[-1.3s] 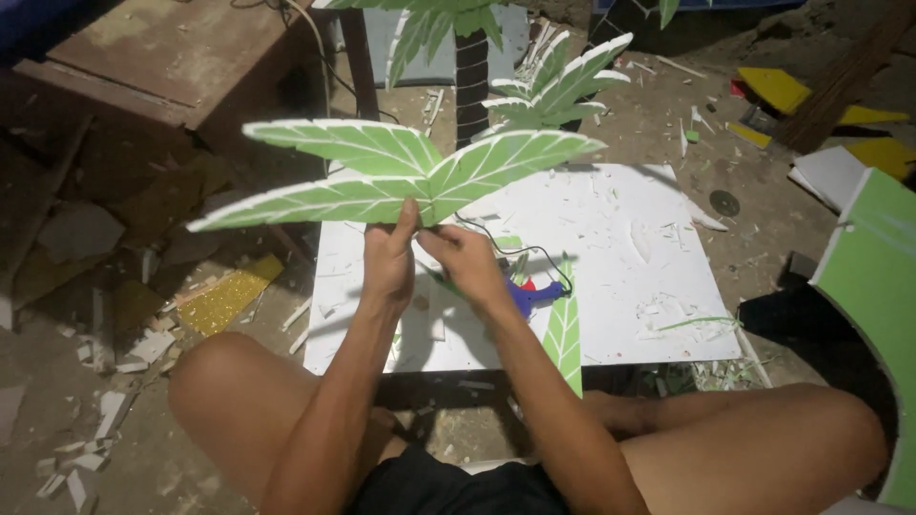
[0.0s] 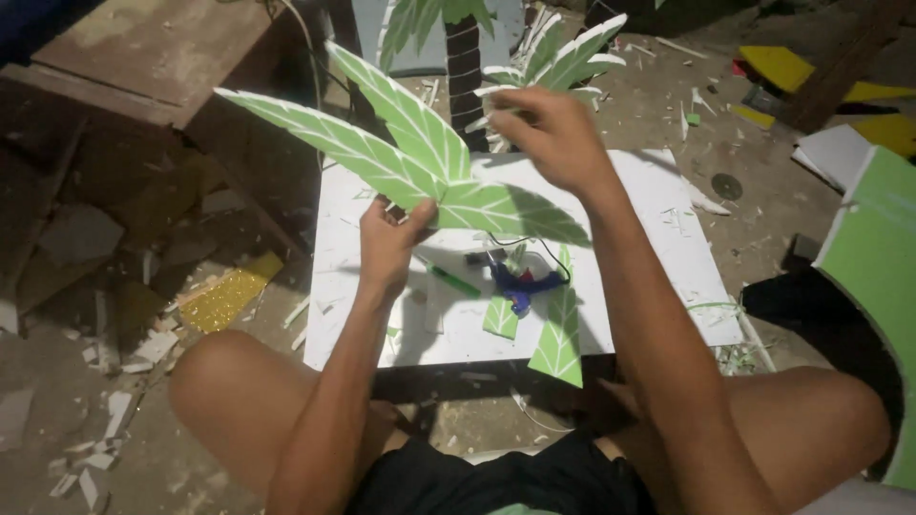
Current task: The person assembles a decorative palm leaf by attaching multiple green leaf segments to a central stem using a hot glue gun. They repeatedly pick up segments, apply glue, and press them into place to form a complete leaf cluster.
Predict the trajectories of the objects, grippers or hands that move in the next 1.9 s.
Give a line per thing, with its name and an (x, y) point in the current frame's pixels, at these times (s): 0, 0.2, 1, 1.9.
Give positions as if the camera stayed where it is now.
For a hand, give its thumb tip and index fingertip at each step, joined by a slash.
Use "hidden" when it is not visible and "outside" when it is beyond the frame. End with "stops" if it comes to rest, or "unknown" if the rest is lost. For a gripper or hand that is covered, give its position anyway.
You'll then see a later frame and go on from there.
green foam palm leaf cluster: (418, 175) (411, 174) (403, 167) (398, 167)
right hand: (497, 122)/(495, 99) (450, 135)/(439, 129) (440, 135)/(426, 120) (439, 137)/(423, 113)

